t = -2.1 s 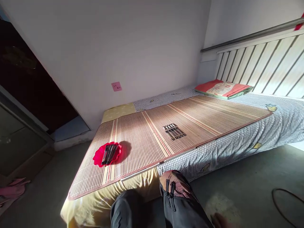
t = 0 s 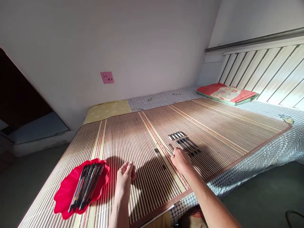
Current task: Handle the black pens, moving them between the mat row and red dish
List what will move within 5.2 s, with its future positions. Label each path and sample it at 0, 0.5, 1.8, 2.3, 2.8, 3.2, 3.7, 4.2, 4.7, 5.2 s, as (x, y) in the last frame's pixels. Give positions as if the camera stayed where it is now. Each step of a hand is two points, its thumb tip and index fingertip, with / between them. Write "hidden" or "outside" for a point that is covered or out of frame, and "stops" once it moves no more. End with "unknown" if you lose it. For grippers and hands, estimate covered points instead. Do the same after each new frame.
black pen: (161, 156) (155, 153) (144, 162) (146, 164) (147, 164) (147, 165) (147, 165) (145, 165) (148, 167) (150, 168)
thin pen refill: hidden hidden (148, 153) (154, 153) (161, 141) (163, 141) (161, 145) (151, 153) hidden hidden
left hand: (136, 160)/(134, 170) (137, 160)/(136, 170) (149, 165)/(145, 169) (147, 162)/(150, 167) (149, 162)/(152, 166) (149, 163)/(152, 167) (149, 165)/(151, 165) (147, 163)/(151, 165) (150, 164)/(155, 168) (152, 166)/(152, 172)
right hand: (174, 155)/(174, 154) (157, 158)/(157, 159) (151, 144)/(151, 149) (157, 141)/(155, 144) (170, 132)/(168, 133) (170, 132)/(168, 134) (170, 133)/(167, 134) (154, 145)/(150, 147) (152, 149)/(149, 151) (151, 150)/(149, 152)

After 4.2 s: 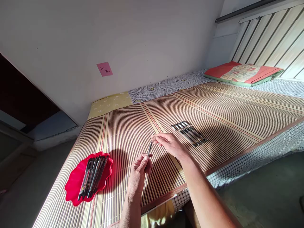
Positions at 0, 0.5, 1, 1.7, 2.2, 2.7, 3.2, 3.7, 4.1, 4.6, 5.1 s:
black pen: (148, 156) (150, 159) (152, 159) (154, 162) (154, 164) (156, 163) (151, 159) stops
black pen cap: (174, 127) (174, 127) (174, 127) (174, 127) (174, 127) (174, 127) (174, 127) (172, 131) (159, 148) (156, 134) (151, 144)
left hand: (148, 155)/(152, 157) (151, 157)/(156, 160) (153, 158)/(153, 164) (154, 160)/(156, 162) (159, 164)/(153, 168) (157, 161)/(155, 167) (153, 158)/(149, 165) (153, 157)/(150, 164) (153, 157)/(151, 161) (155, 159)/(153, 164) (154, 158)/(153, 163)
right hand: (154, 137)/(150, 139) (151, 142)/(150, 143) (151, 143)/(149, 144) (151, 143)/(153, 146) (149, 145)/(153, 148) (150, 144)/(153, 147) (166, 134)/(168, 129) (172, 131)/(169, 130) (159, 150)/(160, 149) (157, 135)/(155, 130) (151, 140)/(149, 141)

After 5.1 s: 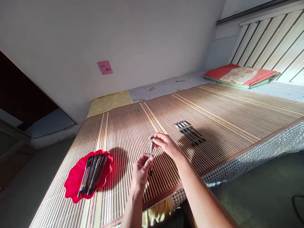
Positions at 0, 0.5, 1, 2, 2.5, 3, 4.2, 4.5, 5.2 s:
black pen: (151, 157) (150, 157) (147, 156) (88, 173) (88, 173) (84, 177) stops
black pen cap: (152, 142) (151, 146) (147, 146) hidden hidden hidden hidden hidden hidden
black pen: (187, 138) (187, 138) (187, 138) (187, 138) (187, 138) (187, 138) (173, 141) (162, 144) (152, 147)
left hand: (154, 156)/(153, 161) (153, 158)/(150, 163) (153, 158)/(146, 162) (89, 173)/(88, 178) (90, 173)/(88, 176) (135, 155)/(135, 154) (137, 154)/(138, 156) (145, 156)/(145, 159) (149, 155)/(151, 157)
right hand: (151, 139)/(149, 140) (150, 141)/(147, 143) (148, 141)/(146, 141) (149, 149)/(149, 150) (149, 149)/(149, 150) (150, 147)/(149, 150) (174, 141)/(176, 142) (166, 148)/(164, 147) (157, 152)/(157, 151)

